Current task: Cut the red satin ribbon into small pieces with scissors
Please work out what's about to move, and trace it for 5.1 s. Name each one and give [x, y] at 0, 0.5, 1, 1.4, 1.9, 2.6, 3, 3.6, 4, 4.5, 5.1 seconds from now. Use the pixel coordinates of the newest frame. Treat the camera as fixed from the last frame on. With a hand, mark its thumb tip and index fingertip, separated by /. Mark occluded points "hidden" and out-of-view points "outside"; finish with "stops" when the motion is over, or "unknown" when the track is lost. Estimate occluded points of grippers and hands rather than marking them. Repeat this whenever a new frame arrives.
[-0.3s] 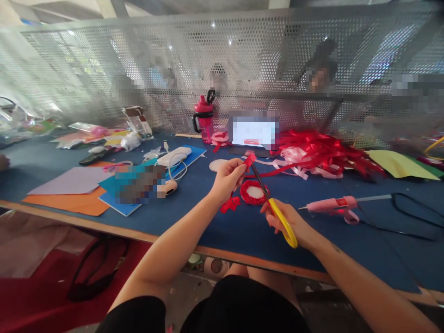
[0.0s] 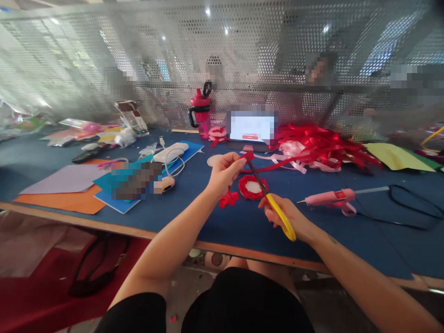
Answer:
scissors with yellow and red handles: [266, 193] [266, 197] [267, 196] [267, 196] [266, 196] [270, 187] [272, 190] [268, 195] [267, 194] [269, 190] [278, 183]
long red satin ribbon strip: [249, 160] [249, 164] [251, 163] [252, 164] [251, 165] [243, 159] [247, 160] [253, 167] [251, 167] [247, 168] [233, 176]
left hand: [247, 159]/[238, 169] [247, 164]/[244, 172] [249, 163]/[246, 172] [251, 164]/[246, 173] [250, 165]/[246, 175] [245, 159]/[249, 161] [247, 158]/[240, 164] [251, 164]/[248, 169] [251, 165]/[247, 170] [249, 160]/[245, 166] [272, 200]/[269, 197]
right hand: [261, 211]/[260, 210] [264, 210]/[266, 218] [266, 207]/[268, 217] [265, 207]/[270, 218] [263, 208]/[273, 218] [267, 199]/[265, 207] [266, 208]/[265, 205] [264, 206]/[267, 213] [264, 206]/[269, 215] [265, 201]/[269, 211] [268, 198]/[272, 202]

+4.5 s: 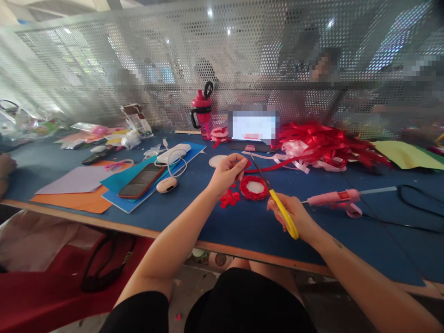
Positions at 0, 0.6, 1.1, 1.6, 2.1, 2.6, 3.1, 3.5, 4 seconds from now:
scissors with yellow and red handles: [270, 190] [279, 183] [280, 183] [269, 193] stops
long red satin ribbon strip: [248, 167] [234, 176] [260, 169] [242, 156] [250, 163] [250, 164] [247, 164] stops
left hand: [250, 160]/[245, 166] [272, 200]/[270, 197] [259, 171]/[255, 177] [240, 158]/[237, 165] [247, 166]/[244, 170] [246, 167]/[242, 171] stops
right hand: [265, 201]/[270, 212] [269, 198]/[273, 202] [276, 199]/[269, 199] [266, 212]/[265, 208] [267, 208]/[265, 212] [268, 206]/[266, 216] [263, 207]/[269, 217] [264, 205]/[271, 217] [265, 208]/[266, 215]

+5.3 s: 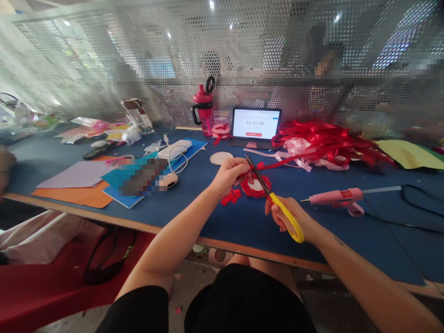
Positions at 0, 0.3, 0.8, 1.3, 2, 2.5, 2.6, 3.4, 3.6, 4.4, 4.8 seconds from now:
scissors with yellow and red handles: [269, 192] [277, 184] [273, 190] [281, 187] [287, 189] [295, 180] [298, 178] [276, 190] [273, 194] stops
long red satin ribbon strip: [255, 167] [249, 162] [246, 152] [241, 150] [244, 151] [243, 152] [244, 152] [251, 153] [251, 153] [257, 162] [258, 166]
left hand: [251, 167]/[247, 175] [250, 156]/[248, 164] [246, 155]/[246, 156] [244, 150]/[243, 153] [245, 151]/[244, 156] [245, 152]/[244, 156] [246, 152]/[245, 156] [248, 155]/[247, 160] [249, 156]/[247, 162] [253, 166]/[248, 169] [255, 166]/[249, 172]
right hand: [269, 203]/[268, 214] [274, 197]/[267, 205] [270, 206]/[269, 208] [316, 187]/[264, 213] [307, 188]/[269, 217] [325, 184]/[273, 210] [335, 185]/[273, 206] [267, 205]/[272, 203] [264, 210]/[272, 201] [265, 203]/[274, 212] [272, 202]/[270, 213]

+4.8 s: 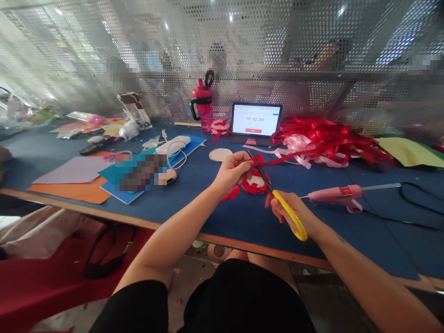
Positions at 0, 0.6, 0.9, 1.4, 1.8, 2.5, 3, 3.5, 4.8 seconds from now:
scissors with yellow and red handles: [272, 190] [272, 190] [272, 190] [271, 190] [277, 184] [282, 186] [293, 183] [296, 179] [272, 172]
long red satin ribbon strip: [257, 162] [256, 162] [256, 162] [254, 161] [249, 158] [255, 162] [255, 163] [256, 164] [228, 175]
left hand: [254, 162]/[248, 168] [253, 162]/[249, 168] [253, 162]/[248, 168] [253, 162]/[247, 167] [252, 152]/[249, 158] [258, 155]/[255, 165] [257, 156]/[256, 166] [257, 157]/[256, 166] [267, 175]/[262, 183]
right hand: [270, 199]/[268, 210] [269, 199]/[269, 211] [268, 198]/[270, 212] [265, 200]/[273, 213] [275, 196]/[264, 203] [293, 192]/[270, 213] [321, 181]/[282, 212] [322, 183]/[268, 204] [299, 171]/[296, 178]

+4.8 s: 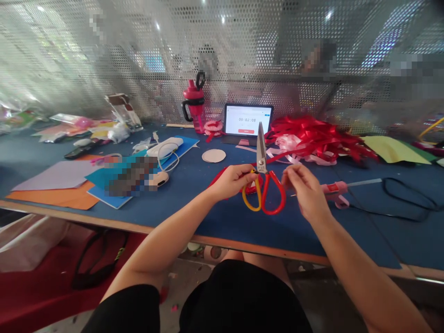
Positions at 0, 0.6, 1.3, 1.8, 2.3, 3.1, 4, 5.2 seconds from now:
scissors with yellow and red handles: [262, 171] [272, 181] [273, 182] [278, 180] [287, 177] [282, 180] [266, 187] [265, 189]
long red satin ribbon strip: [219, 176] [224, 173] [223, 173] [220, 174] [222, 173] [252, 165] [242, 154] [248, 162]
left hand: [258, 175]/[253, 183] [268, 190]/[267, 196] [268, 192]/[265, 197] [252, 164]/[259, 179] [268, 193]/[265, 197] [242, 164]/[249, 178] [243, 154]/[239, 160] [246, 163]/[241, 168]
right hand: [287, 170]/[285, 177] [277, 196]/[260, 203] [287, 183]/[271, 208] [300, 180]/[272, 206] [313, 178]/[278, 204] [301, 182]/[259, 202] [260, 199]/[261, 197] [263, 197]/[263, 207]

